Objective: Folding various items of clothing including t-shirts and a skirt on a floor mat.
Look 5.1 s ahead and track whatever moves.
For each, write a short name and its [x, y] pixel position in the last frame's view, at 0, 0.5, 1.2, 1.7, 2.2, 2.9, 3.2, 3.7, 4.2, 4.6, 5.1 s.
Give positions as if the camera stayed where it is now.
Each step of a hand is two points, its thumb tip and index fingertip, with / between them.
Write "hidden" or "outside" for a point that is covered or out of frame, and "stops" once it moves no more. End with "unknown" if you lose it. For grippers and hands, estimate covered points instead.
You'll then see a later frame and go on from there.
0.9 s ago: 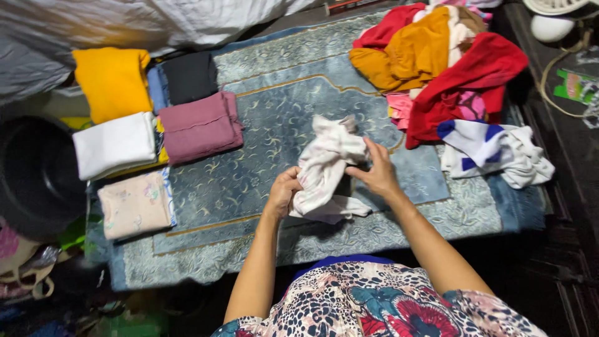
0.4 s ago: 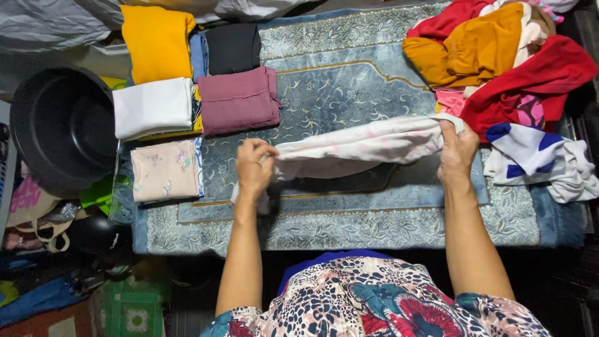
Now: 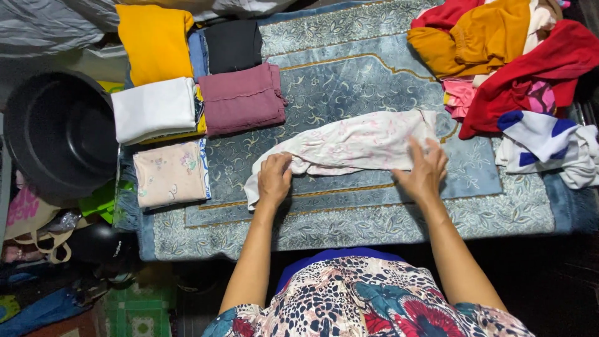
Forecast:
white pink-patterned sleeveless dress: [351, 145] [363, 153] [418, 80] [372, 143] [374, 140] [371, 148] [375, 148] [375, 151] [386, 135] [350, 160] [351, 148]
left hand: [291, 171]/[291, 156] [322, 158]/[317, 154] [237, 81]/[239, 59] [289, 182]/[297, 178] [284, 164]/[275, 154] [287, 185]/[284, 178] [292, 185]/[263, 186] [309, 178]/[305, 173] [323, 144]/[330, 138] [285, 139]/[282, 129] [274, 63]/[274, 57]
right hand: [394, 172]/[409, 141] [442, 143]/[439, 146] outside/[584, 59] [466, 189]/[456, 179] [375, 192]/[372, 175] [363, 169]/[363, 164] [329, 137]/[322, 117] [329, 99]/[336, 93] [440, 44]/[443, 43] [420, 133]/[419, 107] [461, 68]/[464, 54]

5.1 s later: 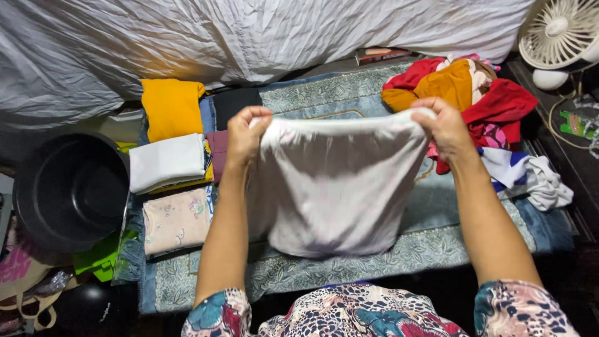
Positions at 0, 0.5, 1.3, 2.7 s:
white pink-patterned sleeveless dress: [337, 183] [356, 147] [355, 186] [360, 185]
left hand: [270, 118]/[270, 113] [294, 176]/[297, 173] [296, 209]/[301, 200] [345, 222]/[349, 208]
right hand: [415, 115]/[415, 105] [415, 171]/[414, 163] [362, 224]/[367, 199] [421, 207]/[438, 197]

